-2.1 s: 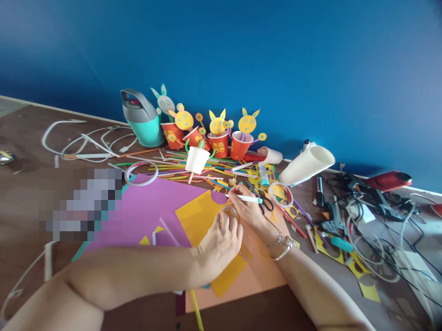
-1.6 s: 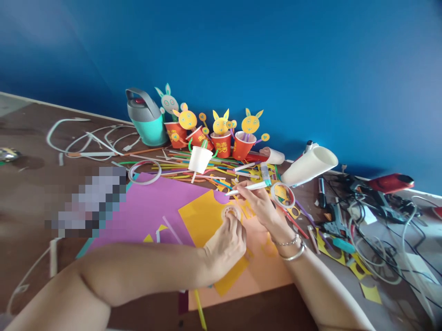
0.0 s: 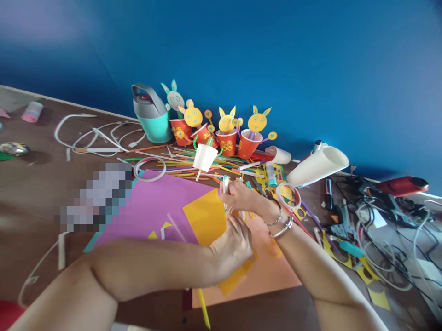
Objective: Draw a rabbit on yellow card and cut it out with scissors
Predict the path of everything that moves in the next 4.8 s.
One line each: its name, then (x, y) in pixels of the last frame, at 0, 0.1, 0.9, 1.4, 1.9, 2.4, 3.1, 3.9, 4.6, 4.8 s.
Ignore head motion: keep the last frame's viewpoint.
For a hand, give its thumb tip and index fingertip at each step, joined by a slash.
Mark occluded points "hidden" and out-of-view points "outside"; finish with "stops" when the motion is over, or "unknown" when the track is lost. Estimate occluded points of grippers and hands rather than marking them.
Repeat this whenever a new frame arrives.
white marker with teal end: (226, 188) (227, 186) (246, 191) (261, 204) (264, 215) (267, 217) (252, 216) (252, 220) (270, 276) (233, 254)
left hand: (236, 232)/(241, 218) (236, 233)/(241, 218) (237, 233)/(242, 218) (236, 232)/(240, 218) (232, 230)/(238, 218) (232, 229)/(237, 218) (229, 225)/(236, 218) (235, 213)/(230, 211) (236, 213)/(236, 209) (236, 212)/(237, 210)
right hand: (224, 194)/(229, 199) (225, 193)/(230, 198) (240, 193)/(244, 197) (250, 201)/(253, 208) (269, 210)/(258, 217) (261, 210)/(252, 212) (245, 218)/(241, 213) (244, 219)/(240, 206) (252, 251)/(240, 247) (233, 245)/(231, 250)

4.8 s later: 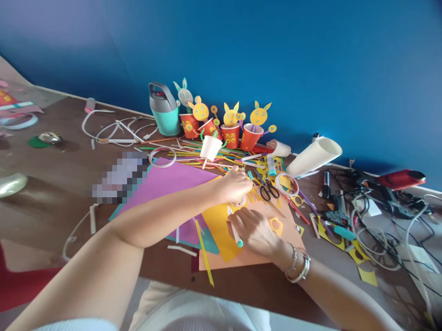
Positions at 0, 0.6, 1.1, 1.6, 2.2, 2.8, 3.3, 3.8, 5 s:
white marker with teal end: (235, 229) (224, 223) (225, 224) (237, 226) (258, 211) (264, 199) (284, 175) (270, 185) (257, 190)
small clear tape roll: (239, 200) (239, 201) (238, 201) (238, 200) (240, 200) (239, 199) (239, 197) (239, 184) (229, 174)
left hand: (237, 197)/(238, 195) (241, 193)/(239, 195) (238, 196)/(238, 195) (237, 197)/(237, 196) (237, 194)/(237, 195) (237, 193)/(236, 195) (235, 198)/(234, 197) (240, 186)/(240, 176) (230, 167)/(229, 169)
right hand: (235, 222)/(233, 227) (232, 214)/(225, 216) (231, 215)/(226, 219) (234, 219)/(234, 222) (251, 212)/(251, 214) (258, 199)/(259, 203) (275, 170)/(268, 169) (269, 186)/(260, 182) (253, 187)/(245, 195)

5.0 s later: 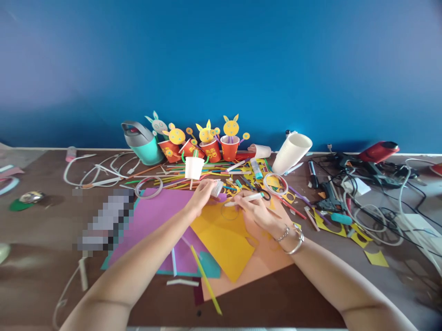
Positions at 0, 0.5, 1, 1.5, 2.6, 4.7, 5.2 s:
white marker with teal end: (245, 200) (240, 204) (240, 205) (240, 206) (246, 197) (257, 188) (257, 188)
small clear tape roll: (217, 188) (218, 190) (218, 189) (218, 189) (218, 188) (229, 203) (230, 202)
yellow card sheet: (224, 237) (224, 237) (224, 237) (224, 237) (224, 237) (236, 243) (237, 242)
left hand: (216, 182)/(217, 183) (217, 183)/(218, 184) (217, 183)/(217, 183) (217, 183)/(217, 183) (216, 183)/(218, 183) (229, 209)/(234, 193) (227, 208)/(232, 191)
right hand: (239, 198)/(236, 207) (230, 204)/(234, 207) (229, 207)/(230, 208) (229, 209)/(230, 209) (242, 198)/(234, 192) (247, 192)/(240, 187) unknown

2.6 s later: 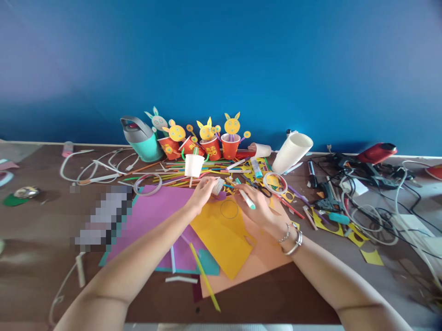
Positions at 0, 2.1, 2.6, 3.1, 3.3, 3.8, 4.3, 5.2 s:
white marker with teal end: (245, 196) (257, 187) (257, 187) (257, 187) (257, 188) (256, 188) (251, 193) (241, 202)
small clear tape roll: (218, 187) (228, 201) (229, 200) stops
yellow card sheet: (222, 235) (235, 241) stops
left hand: (216, 181)/(217, 181) (228, 208)/(233, 192) (227, 206)/(232, 190) (228, 203)/(232, 187) (228, 203)/(231, 187) (227, 203)/(231, 187) (228, 204)/(231, 191) (229, 204)/(228, 198)

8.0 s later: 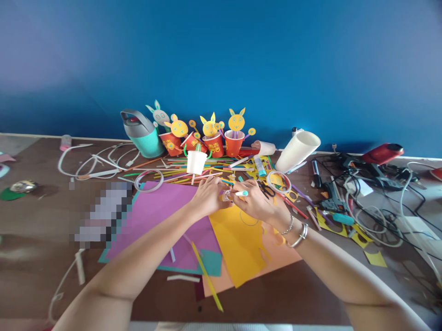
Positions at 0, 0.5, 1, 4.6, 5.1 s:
white marker with teal end: (239, 194) (255, 182) (252, 195) (250, 193) (249, 193)
right hand: (236, 193)/(235, 198) (246, 181)/(245, 188) (244, 192)/(245, 198) (245, 191)/(238, 187) (245, 193)/(238, 190)

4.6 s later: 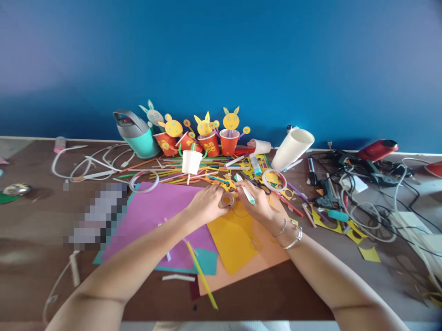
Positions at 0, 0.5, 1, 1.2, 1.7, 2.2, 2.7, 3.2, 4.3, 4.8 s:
white marker with teal end: (245, 191) (244, 192) (243, 196) (246, 193) (247, 193) (247, 192) (246, 192) hidden (243, 207) (242, 208)
right hand: (240, 189)/(234, 186) (240, 192)/(234, 189) (240, 198)/(231, 193) (241, 193)/(233, 190) stops

